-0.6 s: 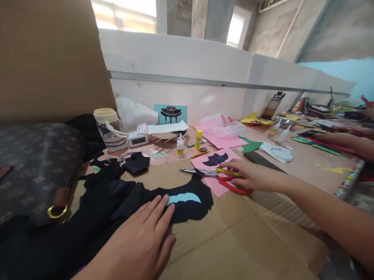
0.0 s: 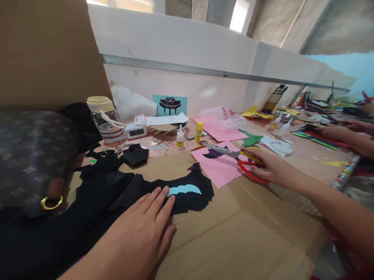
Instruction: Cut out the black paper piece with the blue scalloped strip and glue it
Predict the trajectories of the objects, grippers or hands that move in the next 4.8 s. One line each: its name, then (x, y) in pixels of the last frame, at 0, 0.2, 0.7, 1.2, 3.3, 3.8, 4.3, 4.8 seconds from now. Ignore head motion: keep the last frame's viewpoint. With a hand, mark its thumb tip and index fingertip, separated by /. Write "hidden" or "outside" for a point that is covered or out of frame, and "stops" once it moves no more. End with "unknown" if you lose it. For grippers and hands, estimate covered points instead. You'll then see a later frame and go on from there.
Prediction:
black piece with blue scalloped strip: (178, 193) (178, 193) (178, 193) (177, 193) (174, 198) (173, 186) (175, 186) (171, 186)
left hand: (170, 227)/(174, 203) (169, 228)/(174, 203) (178, 222)/(179, 201) (180, 224)/(182, 201) (157, 198)/(157, 194) (179, 233)/(173, 184) (177, 229)/(178, 188) (180, 238)/(173, 190)
right hand: (249, 167)/(240, 148) (251, 169)/(242, 152) (241, 167)/(231, 159) (197, 167)/(198, 170) (195, 185)/(186, 177) (195, 173)/(189, 165) (197, 169)/(194, 162) (195, 157)/(191, 149)

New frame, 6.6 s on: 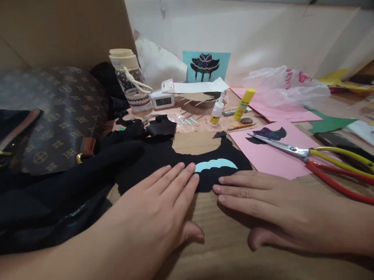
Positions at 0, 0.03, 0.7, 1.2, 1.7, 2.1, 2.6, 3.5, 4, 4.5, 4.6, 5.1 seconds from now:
left hand: (202, 229)/(196, 179) (200, 223)/(194, 178) (176, 210)/(182, 180) (211, 246)/(208, 182) (209, 242)/(206, 181) (208, 238)/(205, 185) (214, 228)/(213, 166) (196, 258)/(189, 193) (209, 247)/(194, 178) (214, 255)/(194, 182) (217, 262)/(203, 187) (216, 256)/(199, 187)
right hand: (244, 242)/(218, 201) (244, 242)/(218, 201) (248, 232)/(222, 203) (234, 226)/(214, 165) (224, 224)/(210, 166) (226, 209)/(218, 168) (228, 201)/(221, 170) (230, 193)/(222, 174) (230, 191)/(224, 177) (231, 191)/(224, 177) (231, 190)/(224, 176) (231, 193)/(226, 172)

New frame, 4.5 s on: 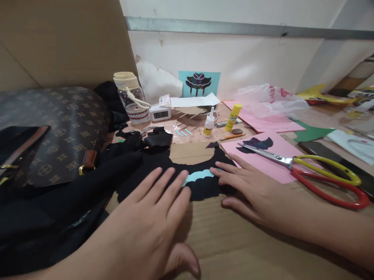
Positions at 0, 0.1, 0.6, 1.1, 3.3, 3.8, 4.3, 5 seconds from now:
left hand: (205, 261)/(187, 191) (207, 268)/(195, 195) (207, 264)/(193, 196) (206, 261)/(192, 196) unknown
right hand: (222, 199)/(216, 185) (221, 198)/(215, 185) (221, 201)/(217, 180) (223, 202)/(222, 182) (225, 210)/(223, 193) (224, 229)/(213, 189) (223, 207)/(216, 185) (223, 203)/(222, 189)

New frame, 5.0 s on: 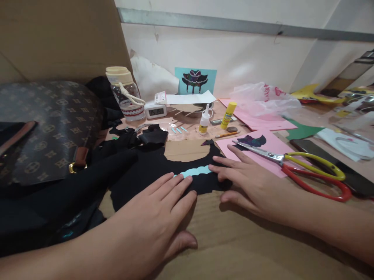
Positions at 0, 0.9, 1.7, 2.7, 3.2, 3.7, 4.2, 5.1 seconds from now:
left hand: (200, 241)/(195, 196) (203, 242)/(197, 199) (202, 235)/(195, 197) (197, 236)/(192, 186) (194, 232)/(182, 195) (200, 220)/(200, 182) (212, 208)/(203, 167) (177, 229)/(174, 191)
right hand: (216, 199)/(216, 185) (219, 191)/(214, 175) (224, 185)/(221, 176) (222, 187)/(218, 176) (223, 181)/(221, 175) (224, 176)/(221, 176) (226, 178)/(222, 178) (226, 176)/(220, 175)

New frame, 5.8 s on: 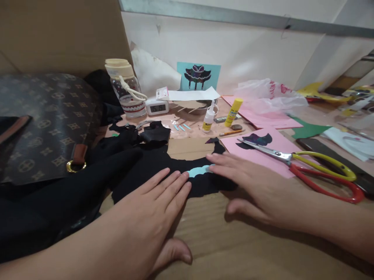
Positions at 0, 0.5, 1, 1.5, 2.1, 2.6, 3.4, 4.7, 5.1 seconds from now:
left hand: (201, 255)/(191, 188) (199, 255)/(192, 188) (202, 263)/(191, 186) (201, 265)/(190, 186) (191, 247)/(195, 192) (180, 238)/(195, 189) (192, 240)/(188, 187) (203, 220)/(198, 178) (204, 218)/(198, 181)
right hand: (222, 203)/(211, 171) (221, 209)/(210, 171) (220, 226)/(201, 175) (215, 229)/(197, 172) (227, 205)/(213, 169) (229, 198)/(216, 163) (225, 218)/(207, 173) (220, 196)/(211, 174) (224, 189)/(212, 173)

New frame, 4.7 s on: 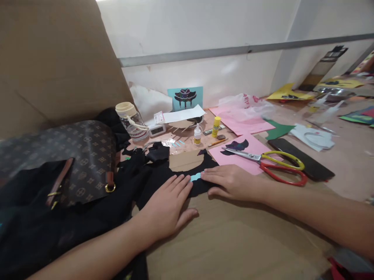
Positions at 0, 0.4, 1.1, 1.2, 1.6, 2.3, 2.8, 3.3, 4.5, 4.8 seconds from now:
left hand: (198, 210)/(193, 183) (198, 208)/(194, 184) (193, 201)/(194, 185) (190, 195)/(192, 184) (192, 196)/(195, 182) (202, 198)/(196, 179) (195, 194)/(193, 182) (194, 192)/(192, 183) (191, 196)/(190, 186) (191, 195)/(190, 186)
right hand: (208, 193)/(202, 178) (210, 188)/(202, 178) (208, 189)/(201, 180) (207, 190)/(200, 180) (210, 190)/(201, 181) (203, 174)/(199, 175) (213, 180)/(197, 177) (209, 187)/(203, 188) (208, 184)/(208, 182) (210, 182)/(211, 182)

